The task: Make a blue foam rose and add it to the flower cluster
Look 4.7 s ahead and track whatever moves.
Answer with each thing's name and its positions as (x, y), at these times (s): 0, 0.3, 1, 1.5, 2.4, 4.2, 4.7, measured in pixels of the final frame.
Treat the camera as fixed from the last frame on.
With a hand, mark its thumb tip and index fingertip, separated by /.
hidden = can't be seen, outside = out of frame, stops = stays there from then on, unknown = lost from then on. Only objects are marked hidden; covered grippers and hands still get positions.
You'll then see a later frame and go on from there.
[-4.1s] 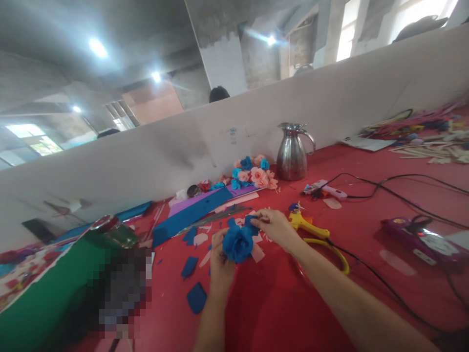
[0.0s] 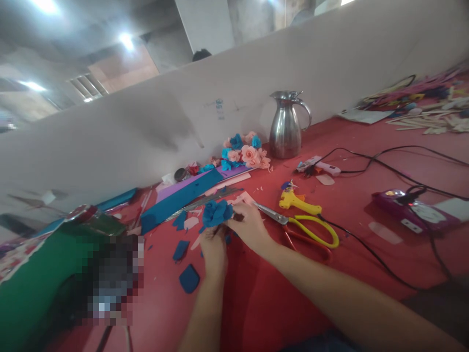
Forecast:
left hand: (229, 224)/(230, 220) (227, 225)/(229, 220) (229, 221)/(232, 222) (231, 222)/(231, 222) (221, 223)/(215, 222) (224, 222)/(218, 218) (214, 219)/(213, 220)
right hand: (227, 219)/(227, 225) (225, 219)/(228, 227) (226, 219)/(224, 222) (224, 217)/(229, 222) (220, 222)/(226, 224) (220, 223)/(220, 222) (220, 230)/(215, 228)

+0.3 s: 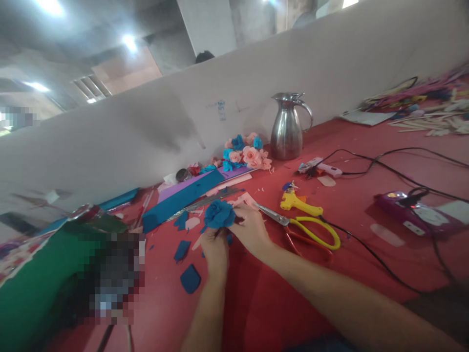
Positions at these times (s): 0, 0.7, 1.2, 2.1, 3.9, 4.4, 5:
blue foam rose: (219, 215) (219, 212) (221, 209) (220, 213) (221, 217) (210, 210) (212, 211)
left hand: (229, 225)/(230, 220) (230, 222)/(233, 223) (232, 223)/(232, 223) (223, 223)/(216, 223) (225, 223)/(220, 218) (216, 219)/(214, 221) (215, 217)/(218, 214)
right hand: (226, 220)/(229, 228) (227, 219)/(225, 222) (225, 218)/(230, 222) (222, 223)/(227, 224) (222, 223)/(222, 222) (221, 230)/(216, 229) (220, 231)/(220, 232)

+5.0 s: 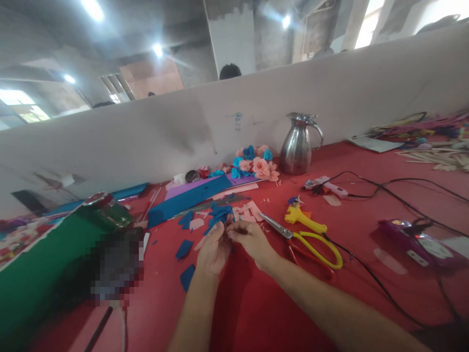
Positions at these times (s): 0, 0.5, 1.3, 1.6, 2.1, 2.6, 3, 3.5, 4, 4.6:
yellow hot glue gun: (302, 218) (302, 218) (302, 218) (302, 218) (302, 218) (302, 218) (297, 209) (259, 226) stops
left hand: (223, 220)/(225, 217) (227, 220)/(228, 222) (227, 221)/(228, 221) (227, 221)/(227, 221) (226, 221)/(225, 224) (217, 220)/(218, 229) (218, 220)/(219, 229) (224, 221)/(224, 227) (228, 222)/(230, 226) (228, 222)/(230, 226)
right hand: (227, 233)/(227, 234) (226, 235)/(227, 236) (228, 230)/(230, 231) (227, 233)/(228, 233) (239, 226)/(232, 226) (305, 215)/(305, 217) (307, 216)/(303, 205) (252, 238)/(252, 232) stops

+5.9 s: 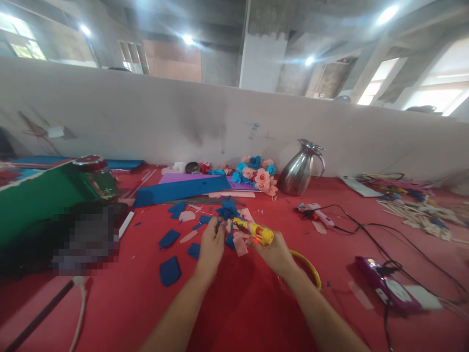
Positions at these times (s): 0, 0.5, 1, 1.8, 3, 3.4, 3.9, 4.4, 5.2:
blue foam rose: (228, 210) (229, 210) (228, 211) (229, 214) (223, 208) (223, 221) (222, 227) (225, 225) (225, 211)
yellow hot glue gun: (255, 231) (256, 231) (257, 233) (252, 236) (256, 237) (287, 226) (289, 231) (291, 236) (291, 236)
left hand: (226, 222)/(226, 225) (226, 223)/(225, 226) (225, 224)/(225, 228) (226, 225)/(226, 230) (220, 220)/(221, 226) (225, 224)/(226, 222) (227, 225)/(220, 233) unknown
right hand: (247, 239)/(246, 236) (247, 239)/(247, 235) (247, 241)/(247, 233) (246, 242)/(249, 242) (246, 242)/(251, 243) (287, 232)/(290, 225) (269, 218)/(264, 221) (240, 223)/(239, 231) (230, 232)/(225, 230)

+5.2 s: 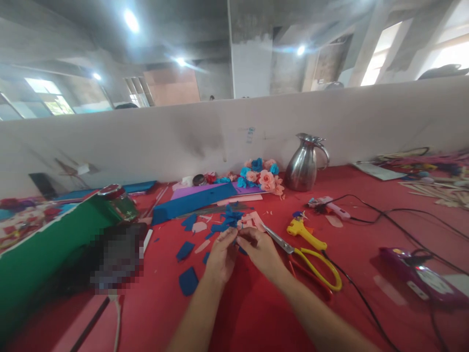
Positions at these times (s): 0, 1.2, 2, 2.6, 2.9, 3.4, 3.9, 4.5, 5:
blue foam rose: (232, 218) (209, 212) (218, 215) (218, 215) (225, 218) (205, 213) (192, 212) (180, 212) (179, 212)
blue foam scrap: hidden (239, 245) (239, 230) (245, 239) (243, 239) (247, 240) (252, 239) (258, 239) (258, 239)
left hand: (237, 231)/(235, 230) (218, 224)/(214, 227) (225, 226)/(222, 229) (224, 226)/(220, 230) (228, 228)/(225, 232) (212, 224)/(209, 228) (201, 222)/(200, 227) (191, 223)/(187, 227) (189, 224)/(186, 227)
right hand: (238, 238)/(234, 236) (251, 241)/(247, 242) (244, 232)/(243, 235) (253, 237)/(245, 229) (248, 237)/(242, 238) (250, 233)/(246, 233) (231, 260)/(229, 255) (224, 256)/(220, 255) (223, 233)/(218, 241)

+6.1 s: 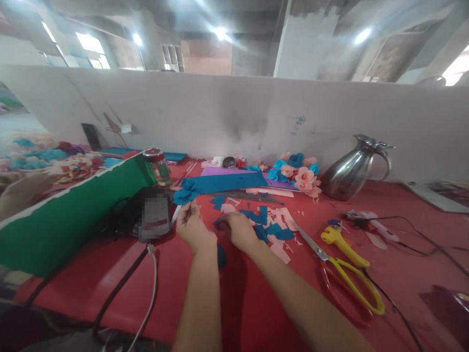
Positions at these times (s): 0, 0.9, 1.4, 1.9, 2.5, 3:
blue foam rose: (186, 193) (271, 196) (276, 201) (275, 201) (274, 201) (276, 206)
blue foam petal: (220, 225) (289, 223) (296, 216) (305, 217) (301, 212) (300, 212)
left hand: (195, 204)/(191, 204) (277, 211)/(269, 212) (282, 216)/(274, 214) unknown
right hand: (224, 224)/(220, 227) (284, 223)/(283, 221) (296, 214)/(291, 213) (302, 214)/(296, 216) stops

